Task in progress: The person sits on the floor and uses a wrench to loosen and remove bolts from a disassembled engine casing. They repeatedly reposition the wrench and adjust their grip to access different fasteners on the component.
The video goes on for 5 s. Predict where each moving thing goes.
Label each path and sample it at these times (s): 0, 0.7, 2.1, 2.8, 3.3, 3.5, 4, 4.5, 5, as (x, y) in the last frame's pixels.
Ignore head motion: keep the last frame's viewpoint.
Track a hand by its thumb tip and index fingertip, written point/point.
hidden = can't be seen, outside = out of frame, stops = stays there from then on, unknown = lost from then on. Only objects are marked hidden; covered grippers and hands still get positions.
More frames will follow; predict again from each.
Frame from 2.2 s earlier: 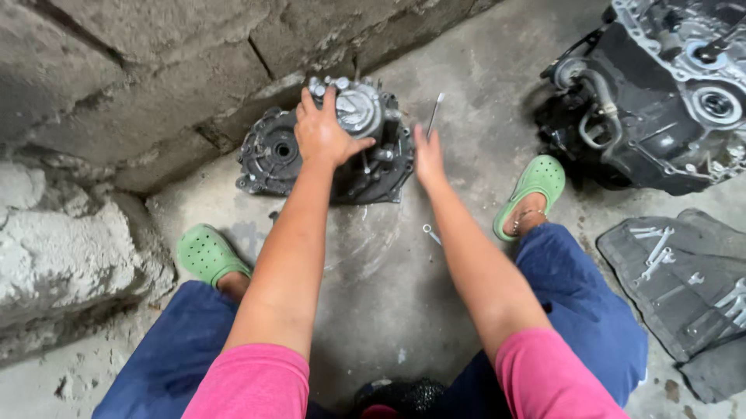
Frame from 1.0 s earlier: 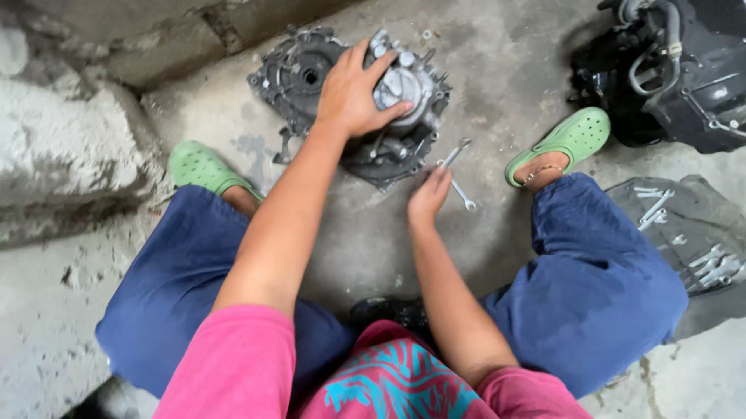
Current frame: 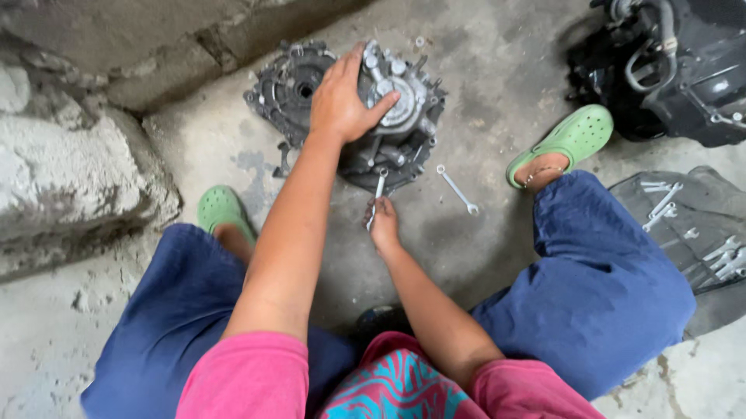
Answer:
silver combination wrench: (377, 200) (363, 195) (375, 199) (364, 194) (392, 178) (375, 187) (353, 180) (386, 163) (364, 197)
left hand: (396, 98)/(358, 43) (390, 94)/(346, 35) (389, 98)/(352, 46) (391, 95)/(352, 48) (394, 90)/(354, 44) (391, 86)/(352, 44) (355, 145)/(341, 89) (347, 156)/(328, 85) (347, 165)/(341, 94)
right hand: (376, 192)/(368, 198) (362, 186)/(354, 192) (373, 182)/(367, 184) (365, 179)/(355, 182) (391, 175)/(388, 186) (372, 179)/(364, 182) (349, 165)/(340, 167) (388, 162)/(393, 162) (354, 188)/(348, 192)

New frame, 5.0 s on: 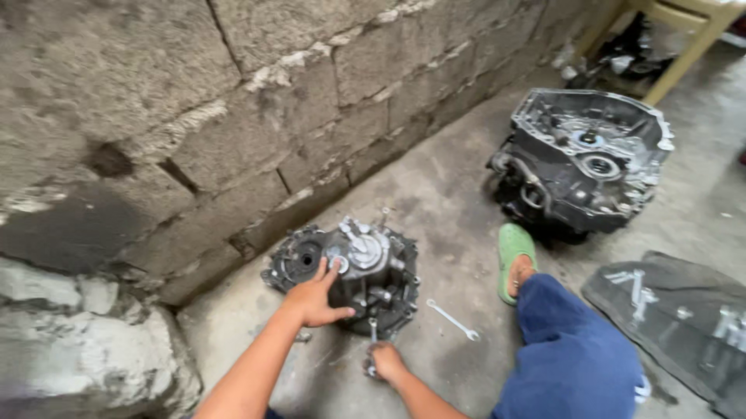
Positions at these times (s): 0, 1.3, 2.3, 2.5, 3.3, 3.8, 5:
silver combination wrench: (373, 345) (392, 307) (368, 337) (364, 330) (396, 310) (366, 332) (368, 334)
right hand: (361, 337)/(357, 342) (394, 302)/(399, 305) (363, 325)/(355, 330) (359, 318)/(350, 324) (392, 312)/(396, 308) (362, 319)/(346, 332) (360, 317)/(353, 330)

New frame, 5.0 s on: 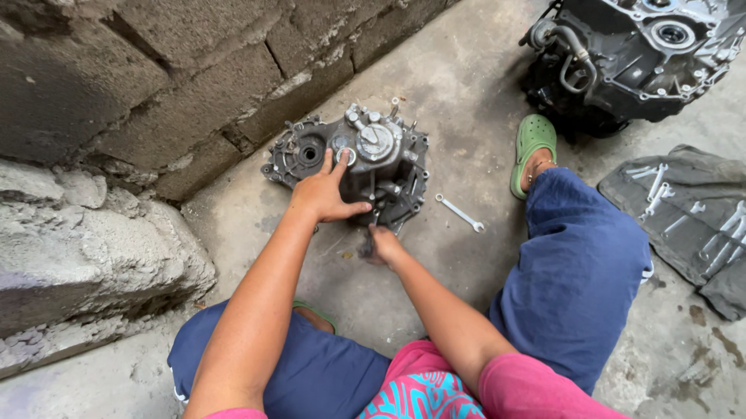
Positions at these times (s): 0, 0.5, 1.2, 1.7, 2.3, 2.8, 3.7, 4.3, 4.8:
silver combination wrench: (373, 230) (373, 224) (372, 226) (365, 221) (400, 213) (396, 211) (379, 230) (387, 225) (366, 223)
right hand: (366, 215)/(358, 226) (368, 220)/(364, 222) (365, 214)/(360, 220) (359, 210)/(353, 211) (401, 214)/(403, 209) (391, 210)/(393, 208) (377, 215)/(368, 217) (380, 208)/(374, 216) (363, 210)/(350, 214)

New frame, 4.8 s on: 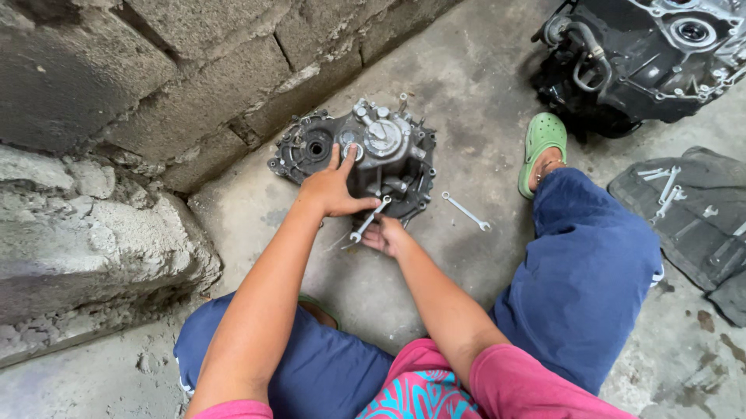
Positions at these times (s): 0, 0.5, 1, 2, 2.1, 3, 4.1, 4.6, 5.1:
silver combination wrench: (371, 219) (404, 209) (382, 231) (406, 200) (408, 202) (408, 199) (427, 203) (395, 227) (392, 222)
left hand: (375, 209)/(352, 145) (360, 173)/(342, 137) (357, 175)/(339, 138) (363, 163)/(349, 125) (366, 156)/(348, 120) (366, 157)/(348, 124) (370, 153)/(351, 118) (357, 165)/(346, 141) (270, 229)/(261, 199)
right hand: (368, 206)/(355, 210) (397, 204)/(406, 204) (377, 216)/(370, 219) (407, 197)/(415, 196) (407, 196)/(416, 196) (409, 200)/(417, 195) (426, 202)/(433, 198) (388, 216)/(383, 220) (388, 215)/(383, 219)

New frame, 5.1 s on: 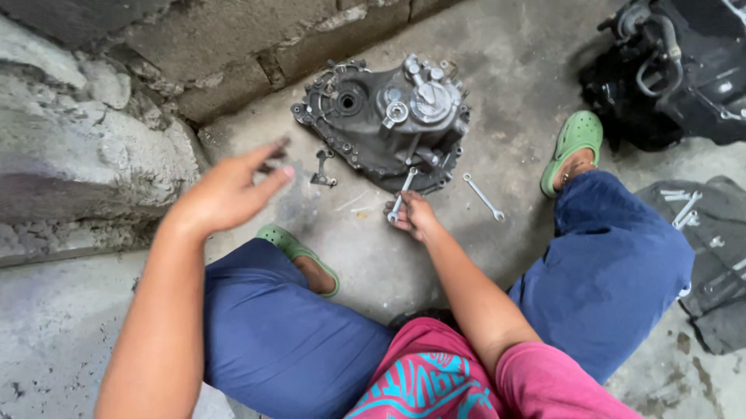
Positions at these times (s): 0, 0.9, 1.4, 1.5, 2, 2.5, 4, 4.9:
silver combination wrench: (402, 194) (383, 201) (378, 198) (373, 196) (416, 185) (397, 197) (403, 198) (409, 198)
left hand: (288, 177)/(281, 144) (312, 165)/(301, 139) (305, 167)/(298, 142) (307, 165)/(298, 140) (307, 162)/(299, 139) (315, 158)/(306, 134) (315, 158)/(307, 137) (310, 160)/(301, 139)
right hand: (399, 186)/(393, 190) (381, 205)/(381, 208) (372, 194)/(369, 197) (367, 193)/(363, 196) (418, 187)/(426, 192) (393, 190)/(383, 198) (404, 186)/(401, 190) (400, 175)/(396, 189)

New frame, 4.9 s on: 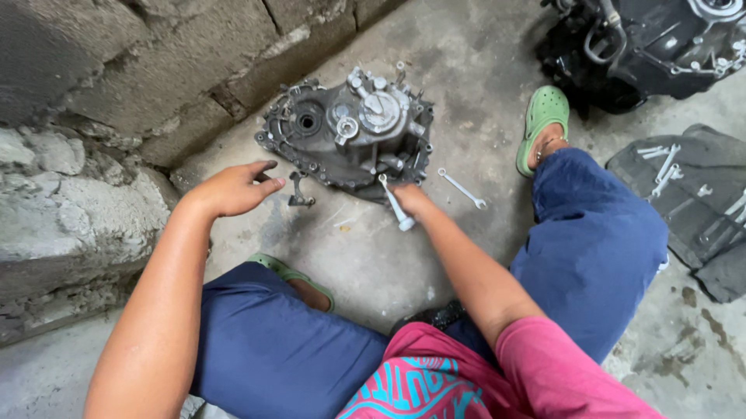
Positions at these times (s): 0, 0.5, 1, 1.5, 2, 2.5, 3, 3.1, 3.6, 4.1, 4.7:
silver combination wrench: (394, 203) (392, 206) (369, 202) (396, 179) (382, 206) (379, 205) (401, 178) (398, 182) (366, 199) (363, 198) (399, 179)
right hand: (381, 181)/(380, 195) (385, 189)/(386, 188) (369, 187)/(361, 192) (399, 177)/(405, 172) (371, 193)/(371, 194) (373, 193)/(369, 197) (397, 180)/(403, 171) (394, 182)/(399, 177) (368, 184)/(362, 185) (364, 183)/(354, 187) (390, 183)/(404, 176)

